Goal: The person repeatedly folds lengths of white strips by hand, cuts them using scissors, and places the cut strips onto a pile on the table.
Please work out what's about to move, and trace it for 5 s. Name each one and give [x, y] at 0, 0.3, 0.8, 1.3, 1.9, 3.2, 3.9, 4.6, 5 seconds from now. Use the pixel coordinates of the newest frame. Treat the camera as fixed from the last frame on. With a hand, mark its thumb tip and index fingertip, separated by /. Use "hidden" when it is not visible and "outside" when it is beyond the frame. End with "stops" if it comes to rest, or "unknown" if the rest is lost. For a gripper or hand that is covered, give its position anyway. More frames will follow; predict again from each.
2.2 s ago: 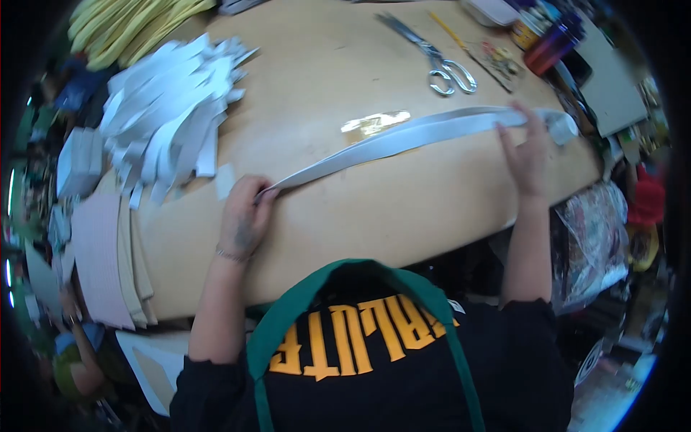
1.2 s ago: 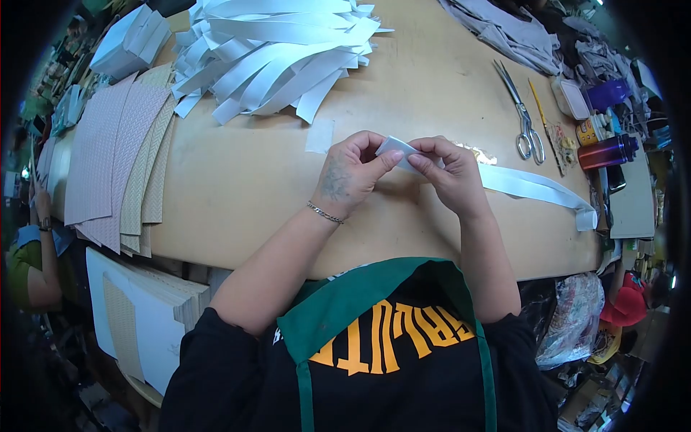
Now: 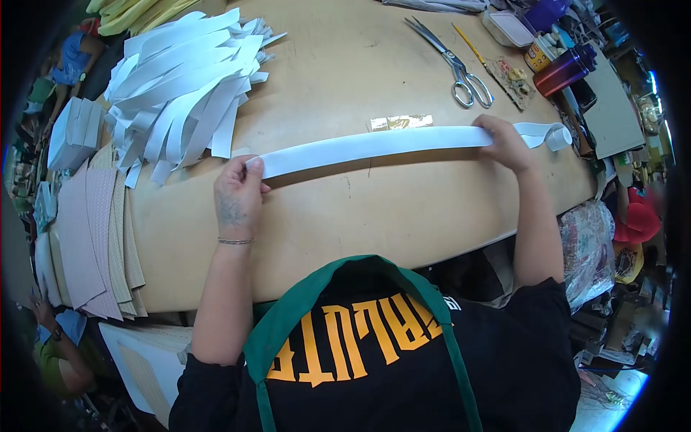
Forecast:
long white elastic strip with rolled end: [416, 138] [384, 147] [385, 148] [375, 144] [360, 139] [365, 137] [389, 136] [348, 137] [358, 136]
left hand: [257, 157]/[261, 161] [273, 156]/[276, 160] [275, 160]/[272, 149] [237, 177]/[231, 169] [244, 181]/[245, 171] [253, 178]/[253, 169] [257, 179]/[257, 167] [241, 184]/[243, 172] [252, 184]/[253, 171]
right hand: [480, 147]/[474, 128] [389, 153]/[389, 113] [291, 174]/[288, 155] [272, 166]/[266, 155] [270, 167]/[262, 159] [270, 167]/[261, 160] [273, 170]/[266, 156] [272, 168]/[256, 157] [271, 168]/[257, 156]

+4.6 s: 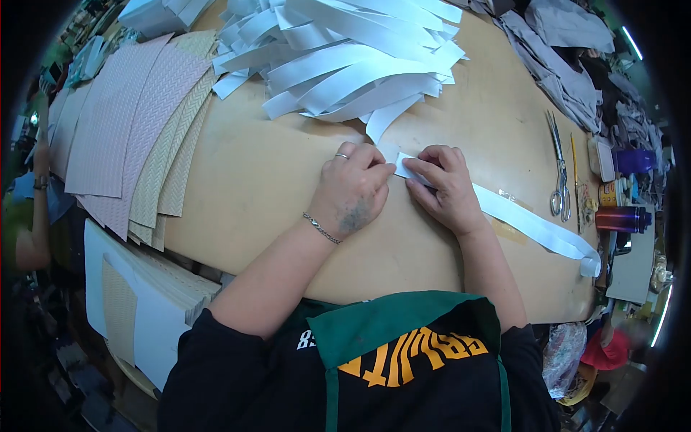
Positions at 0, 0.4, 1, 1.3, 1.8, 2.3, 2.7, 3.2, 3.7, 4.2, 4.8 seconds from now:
long white elastic strip with rolled end: [507, 212] [509, 213] [505, 210] [516, 214] [500, 211] [500, 211] [539, 227] [518, 220] hidden hidden hidden
large metal scissors: [560, 166] [560, 166] [560, 166] [560, 166] [560, 166] [560, 166] [560, 166] [558, 170] [577, 190] [492, 313] [492, 298]
left hand: [378, 180]/[389, 170] [389, 186]/[399, 176] [381, 180]/[397, 170] [383, 181]/[404, 170] [382, 181]/[405, 172] [403, 178]/[421, 168] [495, 209]/[508, 180] [492, 205]/[501, 178] unknown
right hand: [414, 183]/[409, 165] [413, 182]/[409, 164] [413, 181]/[409, 166] [412, 181]/[422, 156] [510, 215]/[514, 207] [510, 211]/[513, 209] [510, 213]/[513, 212] [554, 207]/[560, 206] [576, 220]/[570, 217] [492, 347]/[462, 348] [496, 312]/[471, 329]

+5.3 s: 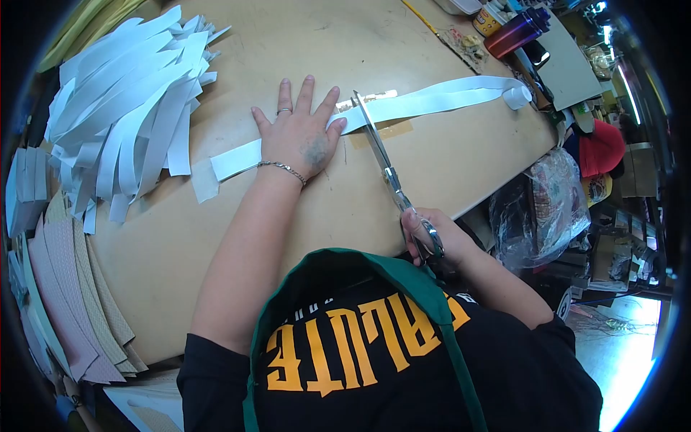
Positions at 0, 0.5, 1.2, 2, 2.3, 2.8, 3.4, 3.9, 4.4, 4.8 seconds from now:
long white elastic strip with rolled end: [383, 109] [384, 113] [436, 99] [445, 92] [453, 93] [463, 91] [466, 92] [412, 105] [410, 119] [411, 119]
large metal scissors: [395, 186] [393, 184] [405, 40] [391, 33] stops
short white elastic strip: hidden hidden [288, 143] [276, 148] [272, 147] [147, 12] hidden hidden hidden hidden
left hand: [339, 120]/[331, 91] [338, 121]/[330, 91] [346, 132]/[332, 91] [331, 126]/[317, 82] [331, 128]/[316, 106] [102, 44]/[102, 24] [383, 121]/[374, 115] [252, 200]/[245, 202] [252, 193]/[247, 198] [265, 180]/[261, 182]
right hand: [401, 207]/[406, 242] [387, 219]/[406, 243] [418, 59]/[435, 60] [362, 121]/[355, 112] [358, 120]/[353, 112] [401, 125]/[388, 90] [392, 128]/[390, 110] [486, 82]/[510, 68] [513, 101]/[523, 83] [517, 112]/[533, 87]

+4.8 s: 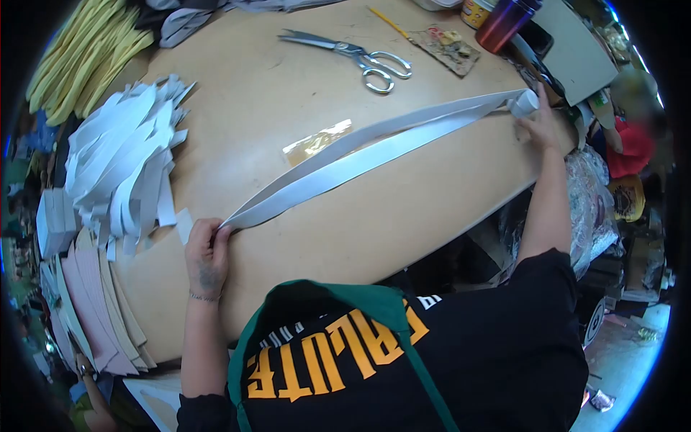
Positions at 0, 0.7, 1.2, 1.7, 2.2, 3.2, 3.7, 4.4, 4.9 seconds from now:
long white elastic strip with rolled end: [373, 148] [362, 161] [358, 171] [305, 186] [305, 188] [340, 156] [312, 176] [299, 171] [266, 170]
left hand: [225, 228]/[222, 230] [226, 233]/[221, 233] [228, 234]/[223, 232] [206, 231]/[212, 221] [211, 234]/[220, 226] [196, 217]/[203, 218] [195, 227]/[200, 227] [193, 242]/[189, 241] [193, 242]/[185, 232]
right hand: [520, 115]/[536, 81] [290, 222]/[278, 204] [289, 226]/[275, 198] [227, 222]/[226, 212] [228, 224]/[229, 216] [254, 219]/[239, 184] [213, 241]/[207, 227] [208, 220]/[204, 216] [215, 221]/[195, 217]

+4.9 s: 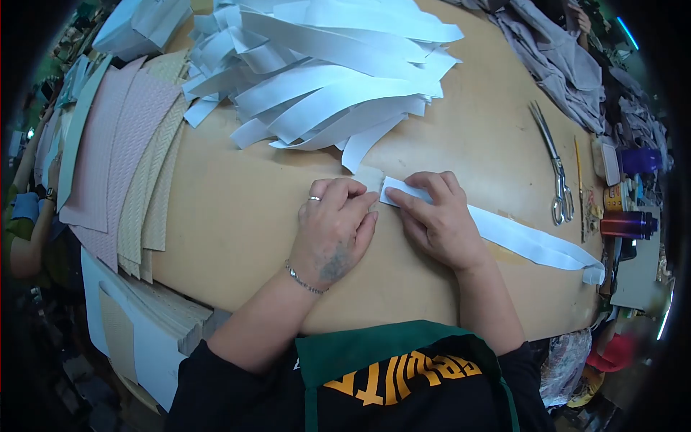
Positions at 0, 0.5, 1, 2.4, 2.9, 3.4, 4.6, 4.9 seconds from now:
long white elastic strip with rolled end: [502, 231] [475, 198] [472, 197] [475, 197] [474, 196] [473, 196] [513, 232] [522, 246]
left hand: [368, 216]/[372, 200] [364, 228]/[372, 209] [367, 232]/[374, 200] [367, 231]/[379, 203] [367, 232]/[380, 203] [369, 231]/[379, 205] [369, 226]/[379, 203] [369, 218]/[375, 204]

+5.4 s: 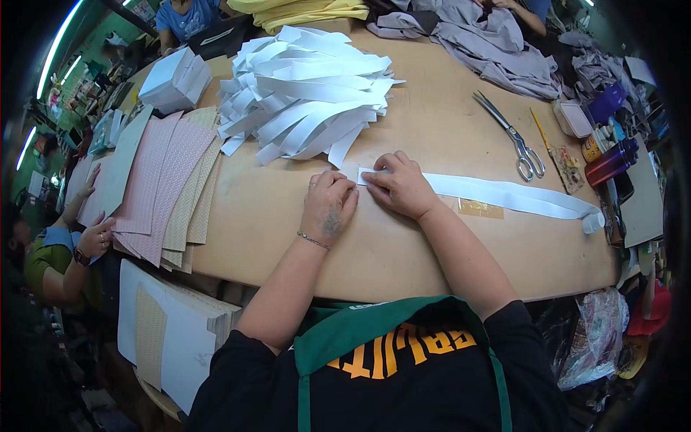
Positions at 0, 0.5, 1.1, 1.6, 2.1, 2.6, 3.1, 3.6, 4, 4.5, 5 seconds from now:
long white elastic strip with rolled end: [480, 190] [481, 191] [480, 191] [479, 190] [479, 190] [479, 190] [477, 189] [478, 189] [493, 196] [487, 200] [482, 194]
right hand: [372, 187]/[367, 180] [373, 189]/[370, 182] [373, 189]/[370, 169] [374, 190]/[371, 170] [374, 190]/[371, 172] [373, 189]/[369, 177] [372, 188]/[367, 178] [372, 188]/[368, 177] [413, 197]/[414, 172] [496, 209]/[493, 196] [491, 210]/[491, 193]

